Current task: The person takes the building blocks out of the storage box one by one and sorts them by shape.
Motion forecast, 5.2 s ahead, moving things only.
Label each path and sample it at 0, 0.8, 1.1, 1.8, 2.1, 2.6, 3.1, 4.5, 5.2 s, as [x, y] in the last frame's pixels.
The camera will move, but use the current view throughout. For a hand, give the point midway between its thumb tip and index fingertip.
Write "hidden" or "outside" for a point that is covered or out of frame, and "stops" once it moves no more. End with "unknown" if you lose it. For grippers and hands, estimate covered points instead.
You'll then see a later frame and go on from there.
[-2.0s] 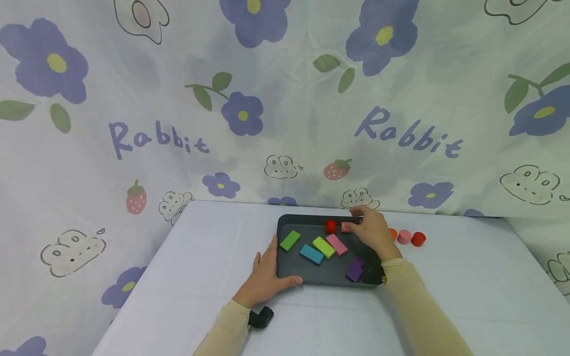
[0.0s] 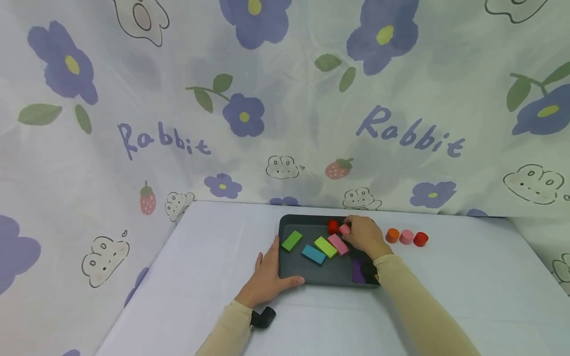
pink cylinder block: [345, 229] [354, 223] [362, 224] [382, 226] [391, 226] [407, 227] [419, 226] [439, 231] [437, 236]
right hand: [335, 232] [345, 224] [352, 223] [375, 225] [385, 225] [402, 227] [414, 227] [436, 234] [434, 238]

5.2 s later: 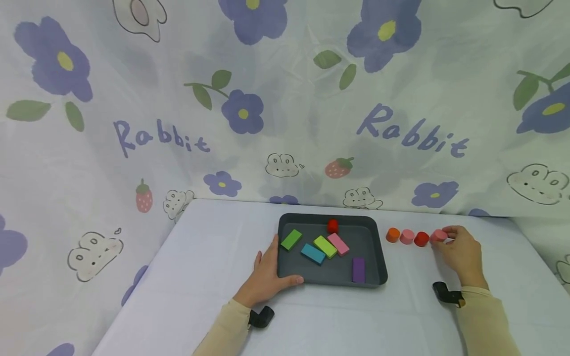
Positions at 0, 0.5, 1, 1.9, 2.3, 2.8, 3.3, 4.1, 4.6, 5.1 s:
right hand: [435, 238] [434, 242] [436, 242] [413, 230] [395, 228] [370, 213] [349, 211] [329, 219] [323, 229] [321, 231]

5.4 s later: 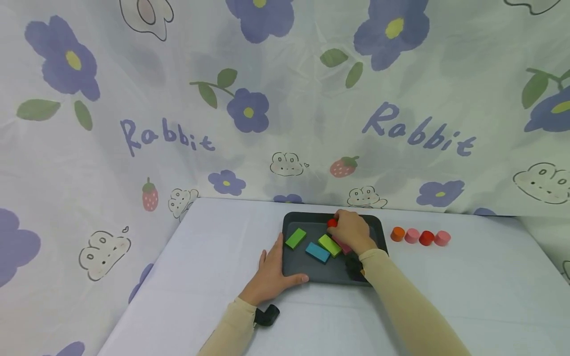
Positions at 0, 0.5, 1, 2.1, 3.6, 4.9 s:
red cylinder block: [332, 223] [339, 221] [350, 218] [376, 222] [433, 221] [462, 227]
right hand: [324, 226] [330, 222] [339, 217] [368, 222] [426, 222] [458, 227]

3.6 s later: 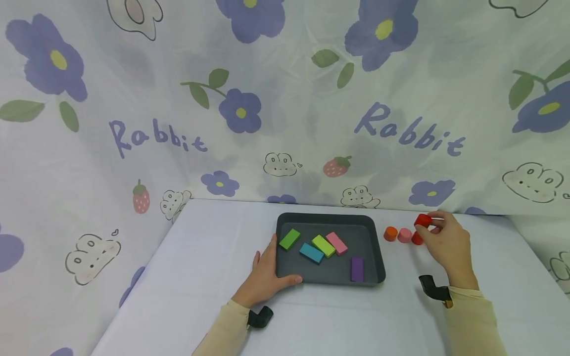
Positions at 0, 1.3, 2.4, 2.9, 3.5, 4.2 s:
red cylinder block: [424, 221] [453, 226] [452, 235] stops
right hand: [418, 222] [449, 226] [449, 237] [447, 239] [447, 231] [416, 224]

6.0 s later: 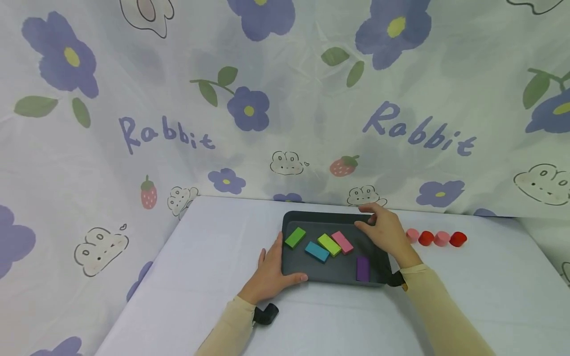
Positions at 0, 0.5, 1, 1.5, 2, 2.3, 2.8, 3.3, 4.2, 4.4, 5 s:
pink rectangular block: [343, 242] [343, 242] [341, 241] [342, 241] [343, 241] [345, 237] [350, 234] [359, 235] [376, 240] [380, 241] [394, 242]
right hand: [351, 217] [336, 226] [330, 239] [331, 245] [332, 244] [333, 239] [338, 234] [348, 235] [365, 241] [369, 242] [382, 244]

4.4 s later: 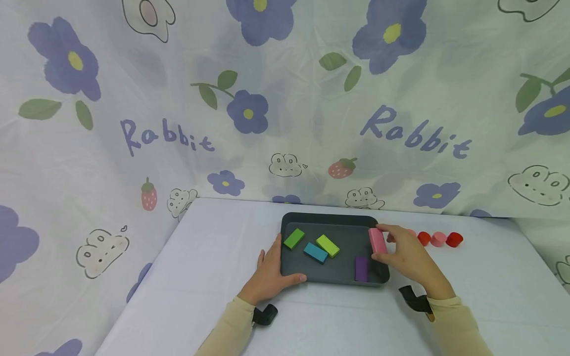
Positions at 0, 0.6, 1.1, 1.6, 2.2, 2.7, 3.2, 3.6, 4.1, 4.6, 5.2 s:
pink rectangular block: [378, 241] [391, 242] [397, 245] [397, 248] stops
right hand: [367, 243] [380, 244] [386, 247] [388, 250] [388, 255] [388, 258] [388, 258] [388, 253] [375, 246] [357, 259] [351, 268]

